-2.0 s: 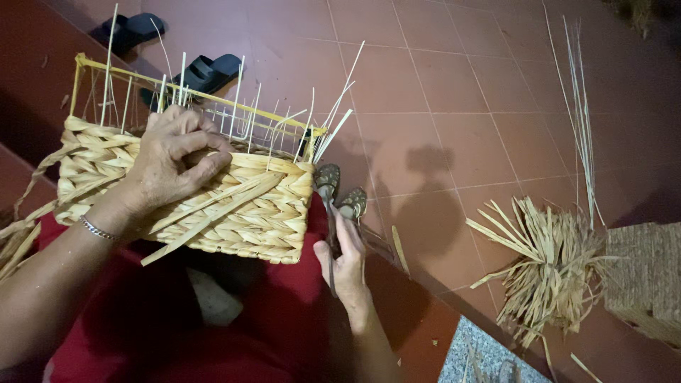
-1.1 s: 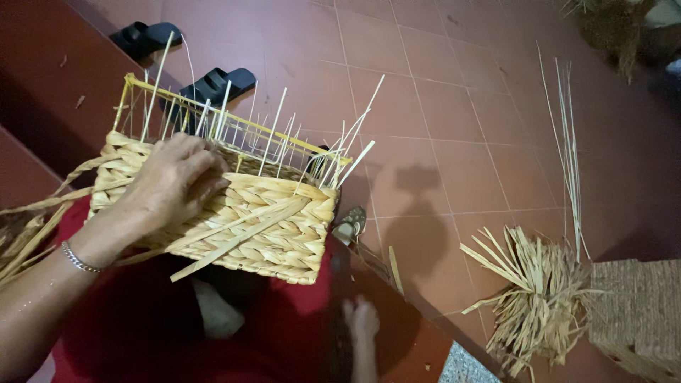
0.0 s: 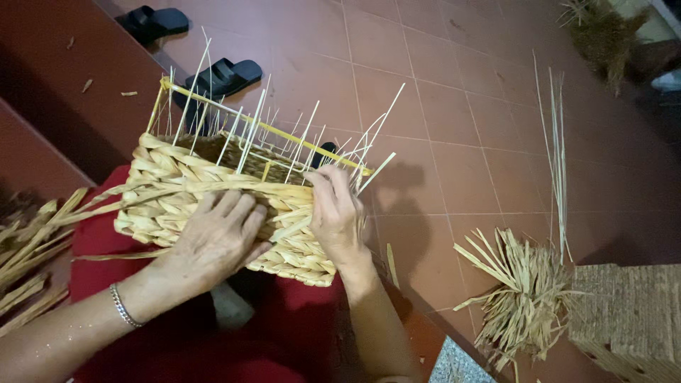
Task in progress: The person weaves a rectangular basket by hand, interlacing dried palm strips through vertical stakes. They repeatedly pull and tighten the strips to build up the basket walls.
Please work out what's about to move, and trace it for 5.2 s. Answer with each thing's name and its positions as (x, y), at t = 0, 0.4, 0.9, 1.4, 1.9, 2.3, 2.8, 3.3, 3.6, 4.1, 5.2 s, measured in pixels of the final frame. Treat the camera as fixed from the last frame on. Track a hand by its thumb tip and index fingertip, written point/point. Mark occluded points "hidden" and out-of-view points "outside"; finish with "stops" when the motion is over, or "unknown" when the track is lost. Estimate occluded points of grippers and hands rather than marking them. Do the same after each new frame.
long dried palm strip: (160, 191) (144, 209) (174, 109) (173, 124) (167, 144) (144, 139) (167, 151) (153, 144) (158, 164) (185, 97) (142, 195)
left hand: (267, 238)/(258, 211) (262, 214)/(263, 189) (298, 190)/(299, 170) (301, 223)/(310, 216) (254, 191)/(255, 175) (237, 179)/(229, 166) (246, 218)/(244, 205) (293, 194)/(294, 179) (297, 167)/(293, 173) (276, 206)/(289, 181) (243, 200)/(249, 181)
right hand: (317, 186)/(316, 172) (312, 210)/(307, 188) (321, 195)/(322, 190) (317, 186)/(315, 176) (315, 186)/(315, 185) (318, 184)/(332, 164) (313, 208)/(307, 188) (316, 189)/(316, 183) (316, 185)/(315, 179) (302, 182)/(304, 181) (303, 180)/(304, 177)

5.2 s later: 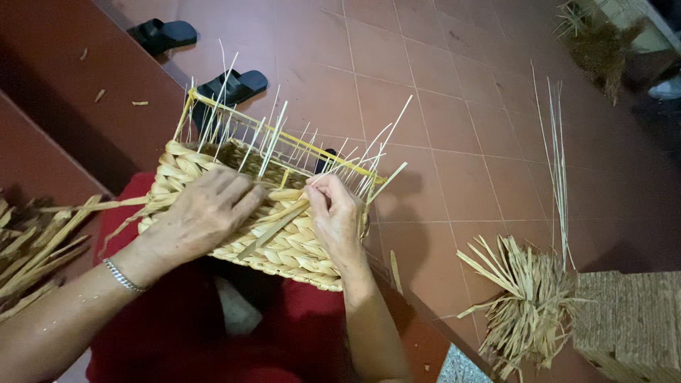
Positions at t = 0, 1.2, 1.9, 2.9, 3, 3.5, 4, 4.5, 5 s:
long dried palm strip: (154, 200) (228, 79) (266, 86) (357, 153) (359, 159) (336, 175) (327, 177) (323, 182) (319, 185)
left hand: (251, 205)/(257, 186) (288, 207)/(295, 178) (285, 182)/(284, 177) (285, 181)/(288, 182) (285, 182)/(286, 182) (268, 174)/(264, 172) (274, 178)/(269, 179) (266, 174)/(263, 174) (274, 176)/(270, 176)
right hand: (309, 186)/(311, 183) (303, 188)/(302, 172) (300, 186)/(301, 176) (312, 187)/(313, 166) (317, 187)/(317, 165) (351, 194)/(348, 184) (358, 208)/(365, 201) (355, 208)/(364, 197) (321, 192)/(326, 189)

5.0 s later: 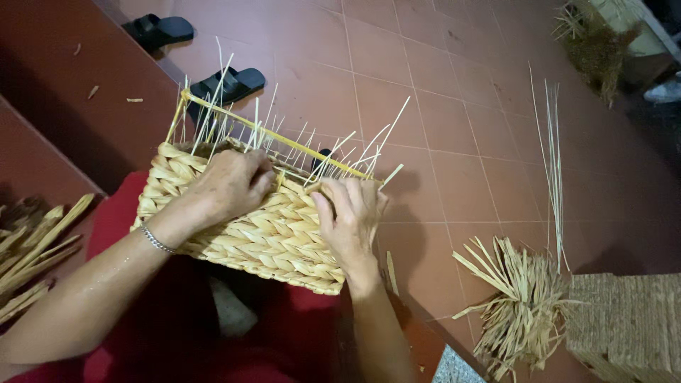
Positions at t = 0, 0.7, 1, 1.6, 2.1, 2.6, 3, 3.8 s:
long dried palm strip: (314, 186) (304, 181) (305, 185) (291, 180) (290, 181) (256, 175) (240, 185) (161, 144)
left hand: (269, 176)/(265, 176) (262, 172)/(262, 175) (263, 178)/(263, 179) (256, 184)/(256, 185) (254, 178)/(251, 180) (220, 179)/(227, 190) (218, 175)/(225, 170) (170, 141)/(176, 153)
right hand: (316, 193)/(321, 191) (307, 181)/(313, 193) (296, 188)/(302, 185) (298, 182)/(318, 185) (305, 188)/(308, 183) (303, 181)/(319, 176) (368, 200)/(375, 196) (356, 219)/(349, 219)

